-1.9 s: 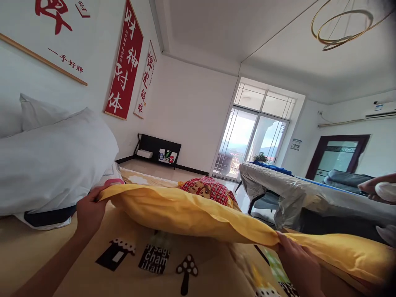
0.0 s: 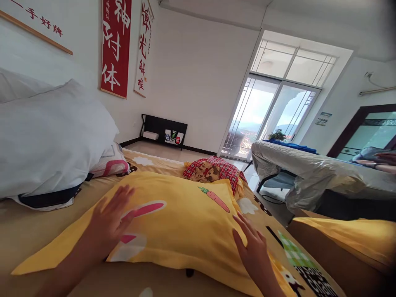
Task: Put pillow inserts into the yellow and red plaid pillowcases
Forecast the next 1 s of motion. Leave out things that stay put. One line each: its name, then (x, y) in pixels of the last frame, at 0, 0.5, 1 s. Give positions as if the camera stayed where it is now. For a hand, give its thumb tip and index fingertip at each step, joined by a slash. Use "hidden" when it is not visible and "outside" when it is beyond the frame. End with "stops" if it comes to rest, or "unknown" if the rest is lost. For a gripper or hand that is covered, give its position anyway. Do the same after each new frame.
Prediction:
yellow pillow with carrot print: (170, 221) (176, 226) (173, 231)
left hand: (132, 210)/(136, 188) (171, 198)/(170, 189) (172, 199)/(172, 189)
right hand: (236, 230)/(232, 217) (195, 202)/(198, 195) (255, 262)/(249, 253)

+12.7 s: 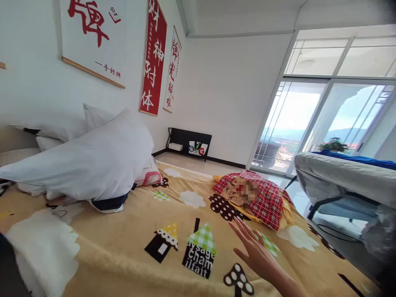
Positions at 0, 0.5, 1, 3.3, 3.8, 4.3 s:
red plaid pillowcase: (251, 196) (251, 196) (251, 196) (233, 219) (227, 240) (221, 246)
right hand: (237, 247)/(229, 224) (257, 240)/(254, 231) (271, 232)/(269, 225) (231, 271)/(210, 237) (216, 226)/(212, 203) (268, 241)/(268, 239)

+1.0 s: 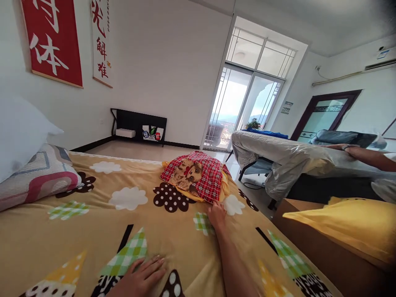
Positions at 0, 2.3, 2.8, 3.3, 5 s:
red plaid pillowcase: (196, 176) (141, 243) (157, 251) (161, 249) outside
right hand: (212, 209)/(212, 202) outside (132, 248)/(137, 207) (208, 222)/(209, 219) (267, 274)/(264, 278)

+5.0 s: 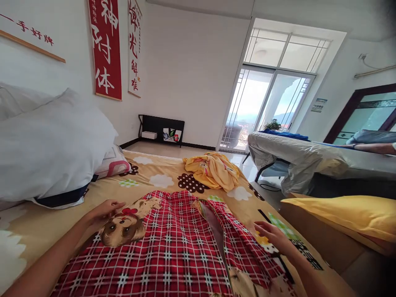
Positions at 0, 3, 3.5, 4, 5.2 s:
red plaid pillowcase: (176, 246) hidden (169, 229) stops

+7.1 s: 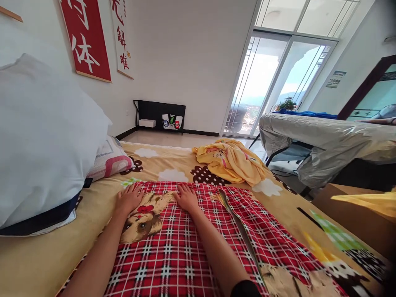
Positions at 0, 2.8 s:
left hand: (143, 190)/(140, 183) outside
right hand: (175, 191)/(179, 185) (350, 281)/(336, 268)

